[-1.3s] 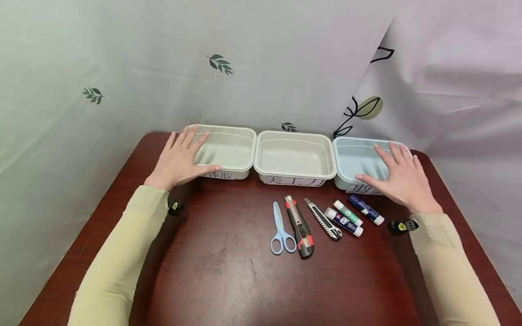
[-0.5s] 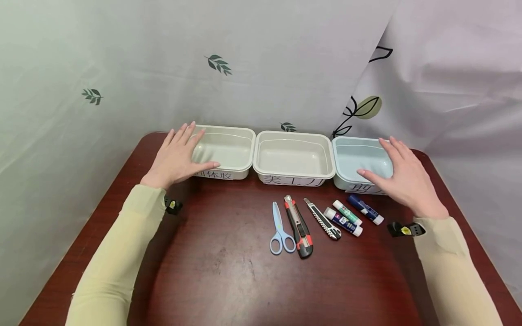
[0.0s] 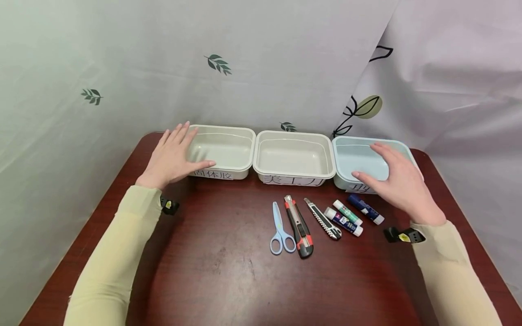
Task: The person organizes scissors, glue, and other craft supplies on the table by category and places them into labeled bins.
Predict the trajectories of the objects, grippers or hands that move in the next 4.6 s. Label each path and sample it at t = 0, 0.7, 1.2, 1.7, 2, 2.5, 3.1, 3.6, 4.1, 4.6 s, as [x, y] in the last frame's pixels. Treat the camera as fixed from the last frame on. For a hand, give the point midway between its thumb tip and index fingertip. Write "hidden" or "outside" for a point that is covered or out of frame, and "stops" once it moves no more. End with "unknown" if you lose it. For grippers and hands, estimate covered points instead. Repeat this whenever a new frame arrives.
navy glue stick with white cap: [343, 222] [343, 222] [343, 222] [340, 219] [340, 220] [340, 220] [339, 212] [333, 197] [322, 182] [303, 173]
left hand: [197, 144] [188, 144] [182, 147] stops
right hand: [363, 159] [349, 177] [340, 199] [335, 217] [337, 219] [336, 219] [335, 211] [329, 197] [317, 180] [297, 169]

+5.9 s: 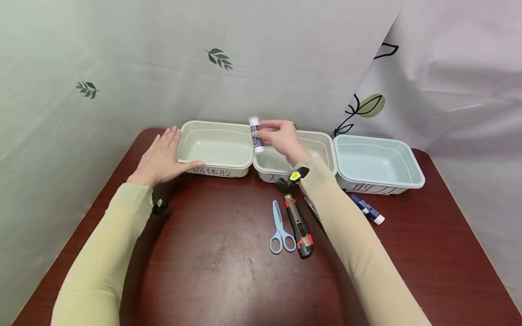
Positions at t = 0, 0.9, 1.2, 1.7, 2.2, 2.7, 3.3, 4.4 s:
navy glue stick with white cap: [256, 135] [211, 146] stops
right hand: [251, 127] [250, 126] [255, 124] [269, 124] [288, 140] [316, 159] [332, 177] [339, 208]

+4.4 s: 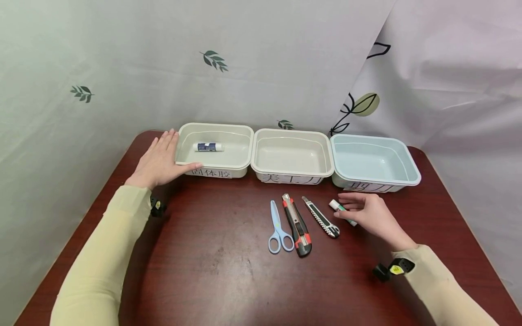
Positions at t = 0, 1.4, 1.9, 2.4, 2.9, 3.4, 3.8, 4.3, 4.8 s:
small green glue stick: [343, 212] [342, 214] [335, 196] [317, 179] [300, 169] [281, 162] [265, 156] [251, 142] [225, 155]
right hand: [336, 206] [337, 213] [330, 195] [312, 176] [295, 165] [277, 158] [260, 150] [246, 136] [243, 129]

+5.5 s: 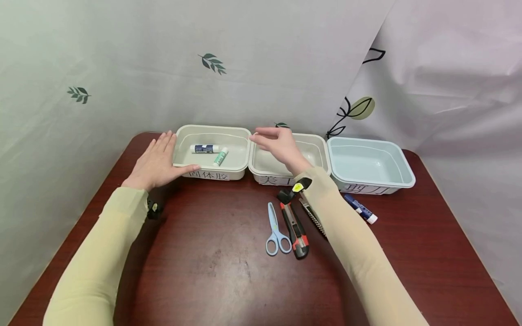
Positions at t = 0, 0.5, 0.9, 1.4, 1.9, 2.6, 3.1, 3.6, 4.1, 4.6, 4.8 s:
right hand: [248, 132] [261, 131] [270, 137] [286, 149] [304, 160] [337, 179] [351, 192] [356, 201] [354, 204] stops

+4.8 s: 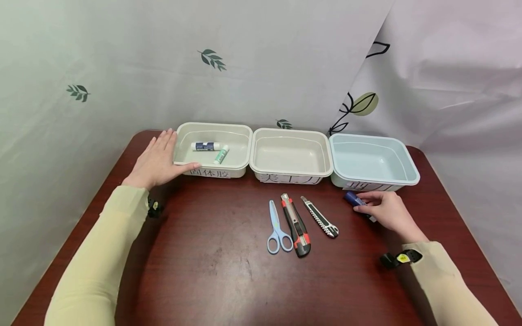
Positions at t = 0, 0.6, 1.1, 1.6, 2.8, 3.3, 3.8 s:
large dark blue glue stick: [360, 206] [358, 205] [355, 206] [348, 204] [325, 196] [311, 193] [296, 193]
right hand: [356, 204] [354, 204] [349, 204] [343, 204] [319, 196] [306, 194] [288, 193]

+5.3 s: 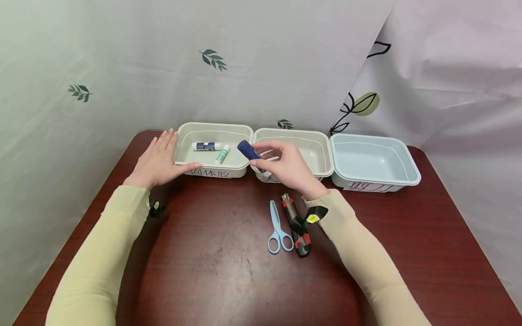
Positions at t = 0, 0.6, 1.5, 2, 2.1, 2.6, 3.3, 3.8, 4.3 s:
large dark blue glue stick: [254, 158] [247, 132] [228, 156] stops
right hand: [246, 155] [241, 123] [235, 127] [243, 122] [245, 122] [259, 123] [274, 137] [283, 151] [293, 164]

